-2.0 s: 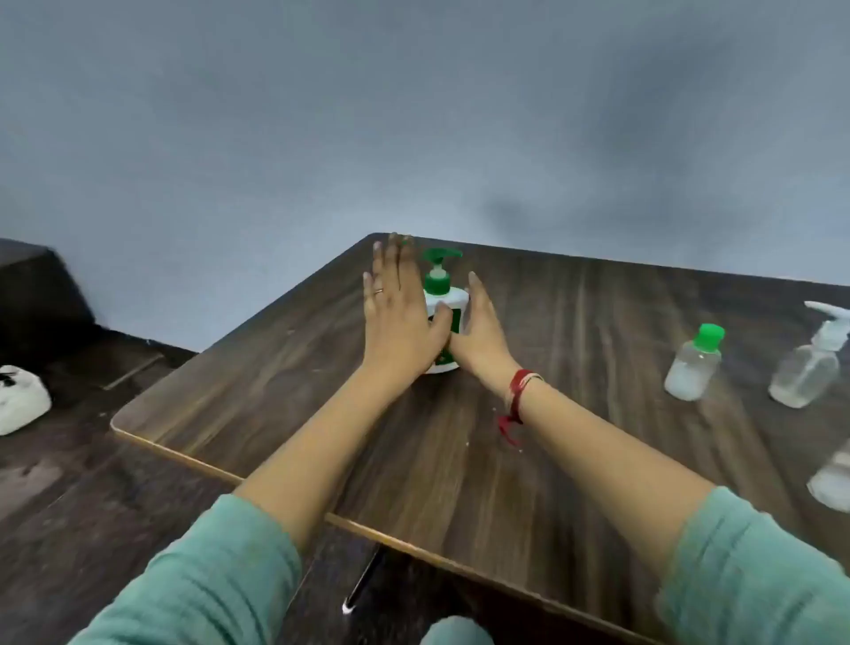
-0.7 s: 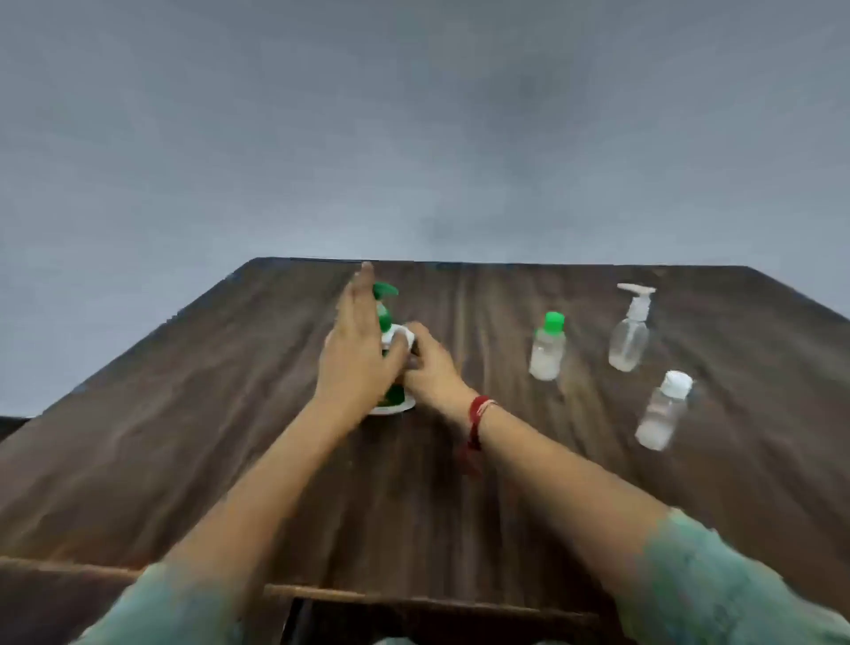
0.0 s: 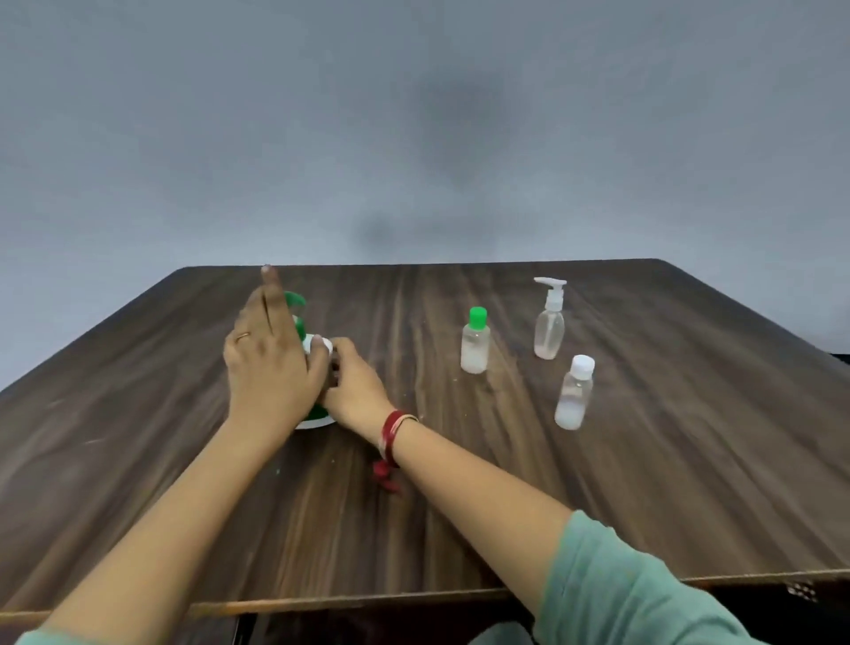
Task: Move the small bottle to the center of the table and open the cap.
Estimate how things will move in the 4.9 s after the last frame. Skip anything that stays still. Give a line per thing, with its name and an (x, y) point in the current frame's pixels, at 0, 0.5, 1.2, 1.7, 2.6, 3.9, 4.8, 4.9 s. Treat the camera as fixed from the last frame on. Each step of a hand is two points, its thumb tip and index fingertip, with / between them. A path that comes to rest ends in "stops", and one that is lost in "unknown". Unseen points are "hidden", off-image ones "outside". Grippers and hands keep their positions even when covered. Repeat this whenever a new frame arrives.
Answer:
small clear plastic bottle: (574, 398) (574, 398) (574, 398) (558, 380) (488, 393) (439, 380) (436, 389) (438, 392)
small white bottle cap: (582, 366) (582, 366) (582, 366) (544, 357) (490, 366) (432, 349) (439, 360) (441, 361)
left hand: (317, 341)/(266, 278) (418, 359)/(380, 287) (485, 388)/(460, 315) (487, 396)/(462, 324) (483, 388)/(461, 328) (443, 354)/(445, 338) (438, 363)/(439, 339) (439, 365)/(441, 340)
right hand: (307, 386)/(322, 348) (440, 354)/(471, 315) (557, 389)/(601, 355) (560, 398)/(558, 377) (477, 405)/(481, 379) (426, 389)/(422, 356) (421, 390)/(414, 366) (418, 391)/(413, 366)

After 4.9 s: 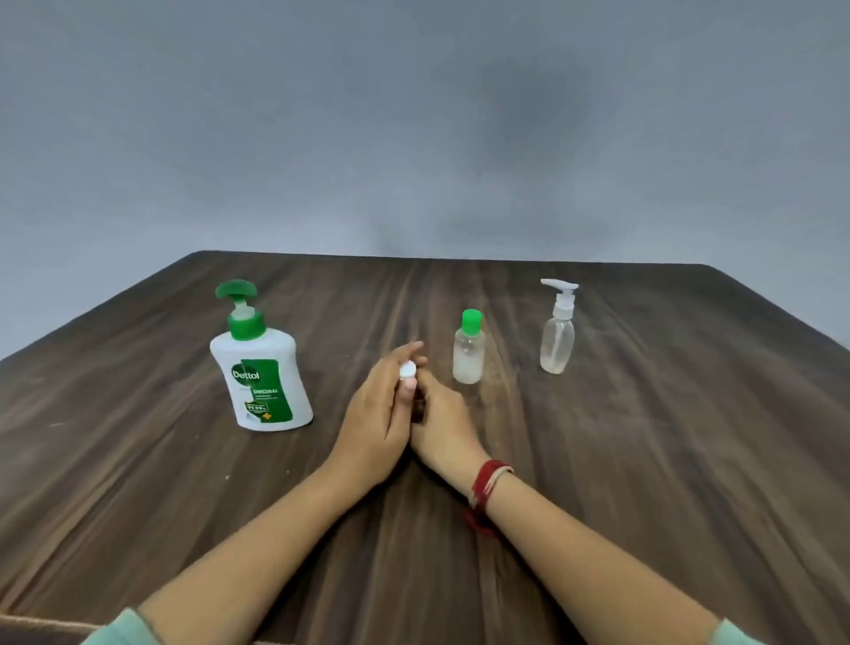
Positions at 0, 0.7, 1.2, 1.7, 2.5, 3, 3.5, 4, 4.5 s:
small clear plastic bottle: (417, 403) (425, 411) (419, 418) (422, 409) (415, 411) (417, 407) (424, 405) (417, 390) (434, 384)
small white bottle cap: (408, 371) (411, 376) (401, 378) (406, 375) (391, 380) (399, 374) (407, 367) (381, 358) (389, 386)
left hand: (410, 375)/(420, 345) (412, 380)/(427, 352) (408, 385)/(422, 352) (419, 380)/(421, 358) (428, 376)/(416, 349) (421, 377)/(417, 363) (409, 367)/(426, 345) (401, 356)/(379, 351) (404, 383)/(400, 371)
right hand: (395, 400)/(393, 372) (397, 419)/(393, 387) (396, 420)/(388, 385) (404, 417)/(396, 388) (395, 421)/(385, 396) (394, 422)/(392, 390) (398, 416)/(392, 392) (395, 409)/(419, 393) (411, 407)/(435, 387)

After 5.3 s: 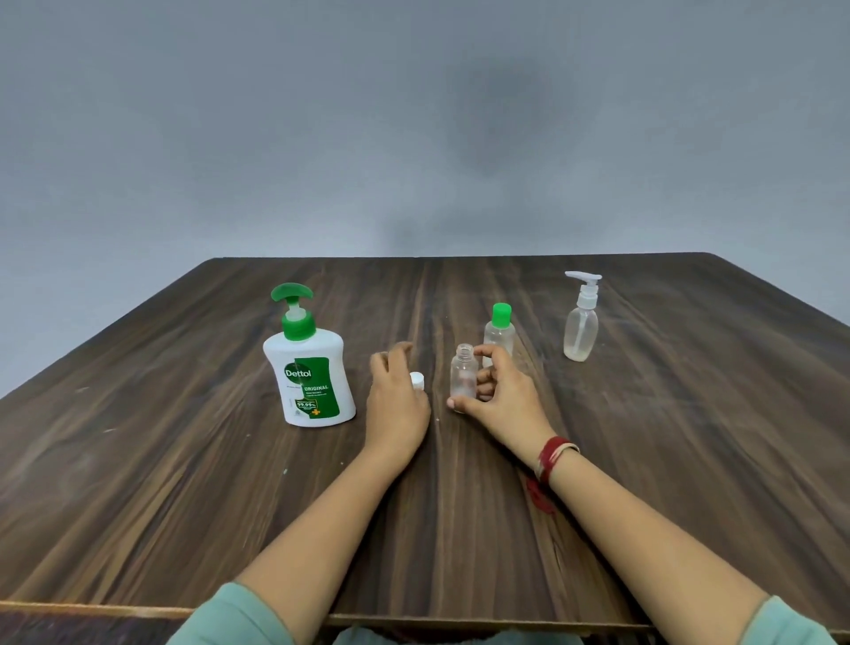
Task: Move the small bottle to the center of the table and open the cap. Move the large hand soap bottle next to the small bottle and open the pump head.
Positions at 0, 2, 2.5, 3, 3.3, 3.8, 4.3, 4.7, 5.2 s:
white Dettol soap bottle with green pump: (309, 374) (309, 374) (311, 374) (362, 293) (482, 297) (511, 366) (510, 368) (505, 374) (497, 374)
small clear plastic bottle: (464, 376) hidden hidden (439, 378) (441, 377) (431, 380) stops
right hand: (447, 399)/(466, 352) (280, 369)/(319, 272) (286, 375)/(305, 332) (342, 288)/(371, 253) (458, 288)/(490, 259) (489, 349)/(523, 325) (490, 376)/(494, 331) (468, 364)/(508, 307) (502, 288)/(513, 260)

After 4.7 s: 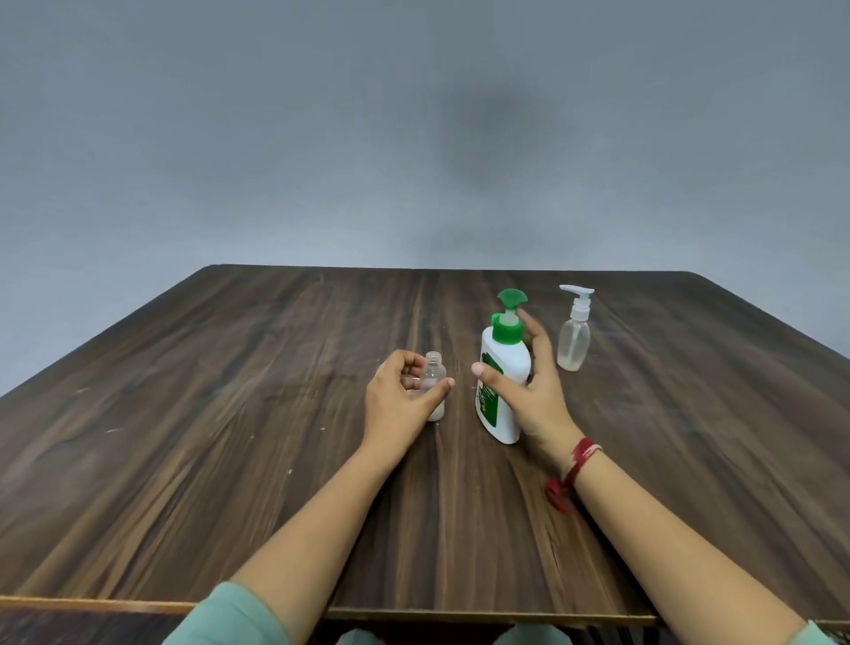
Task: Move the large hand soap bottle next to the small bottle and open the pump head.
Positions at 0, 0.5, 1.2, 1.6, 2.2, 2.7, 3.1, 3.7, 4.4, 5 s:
white Dettol soap bottle with green pump: (503, 380) (497, 378) (498, 379) (499, 379) (498, 378) (499, 378) (497, 377) (492, 373) (483, 374) (473, 377)
small clear plastic bottle: (433, 386) (433, 385) (434, 386) (435, 385) (436, 386) (432, 380) (430, 377) (424, 370) (426, 364) (420, 343)
left hand: (452, 380)/(428, 368) (452, 379)/(428, 368) (452, 378)/(430, 368) (454, 379)/(430, 368) (456, 378)/(432, 370) (450, 373)/(426, 360) (448, 370)/(426, 355) (443, 364)/(418, 349) (444, 360)/(420, 345) (440, 338)/(417, 320)
right hand: (470, 369)/(507, 316) (504, 297)/(514, 272) (495, 296)/(499, 295) (489, 302)/(503, 292) (484, 300)/(512, 283) (479, 332)/(513, 282) (480, 334)/(512, 284) (475, 341)/(506, 284) (467, 346)/(488, 278) (447, 351)/(481, 269)

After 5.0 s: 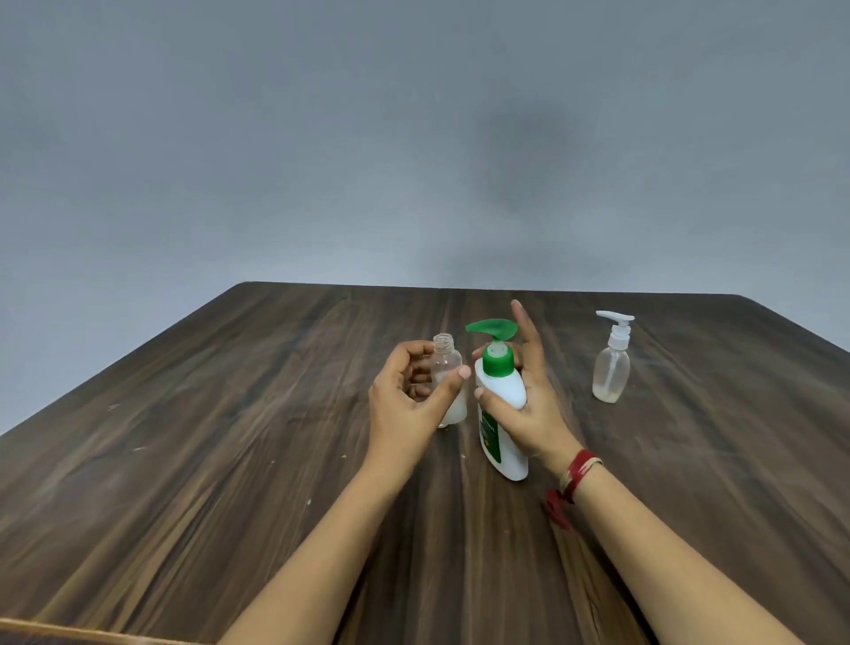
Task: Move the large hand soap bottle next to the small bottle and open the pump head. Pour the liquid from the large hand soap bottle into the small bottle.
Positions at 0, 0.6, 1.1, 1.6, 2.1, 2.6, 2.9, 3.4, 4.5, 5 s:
white Dettol soap bottle with green pump: (502, 412) (504, 416) (500, 419) (514, 418) (509, 428) (516, 429) stops
small clear plastic bottle: (446, 372) (462, 358) (463, 367) (467, 360) (465, 364) (465, 362) (468, 365) stops
left hand: (468, 368)/(443, 348) (477, 352)/(461, 333) (481, 362)/(460, 341) (483, 355)/(465, 332) (484, 356)/(466, 332) (482, 354)/(464, 332) (486, 357)/(469, 333) stops
right hand: (475, 382)/(512, 296) (478, 385)/(520, 301) (477, 381)/(509, 307) (490, 377)/(514, 296) (481, 380)/(504, 300) (488, 382)/(506, 306) (487, 385)/(505, 310) (487, 384)/(500, 310) (492, 378)/(506, 316) (490, 380)/(505, 302)

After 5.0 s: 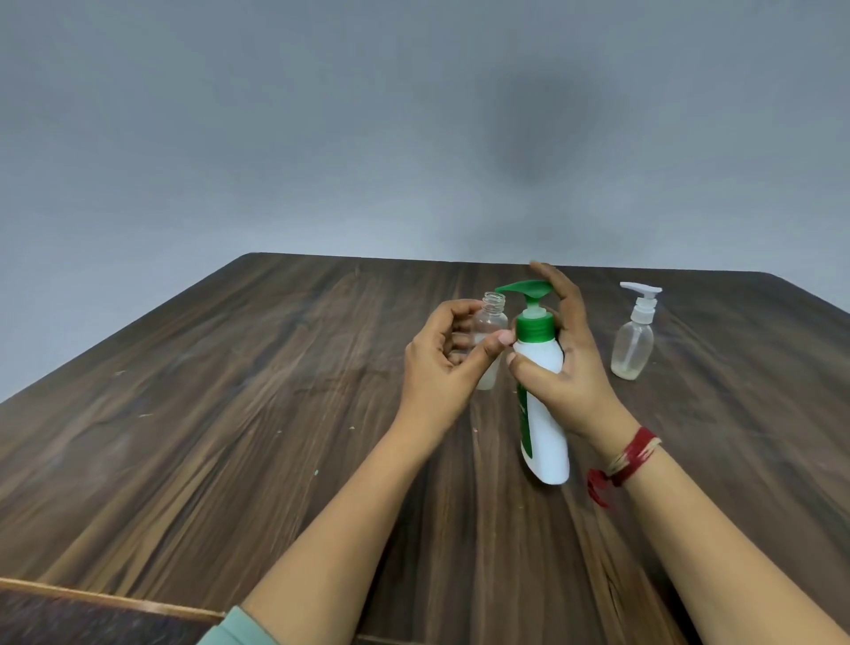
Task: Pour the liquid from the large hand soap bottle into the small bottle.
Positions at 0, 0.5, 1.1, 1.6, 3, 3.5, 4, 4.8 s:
right hand: (508, 350)/(527, 267) (510, 350)/(524, 285) (511, 353)/(523, 292) (511, 354)/(524, 283) (511, 349)/(524, 286) (510, 355)/(520, 271) (518, 348)/(527, 285) (520, 350)/(528, 283)

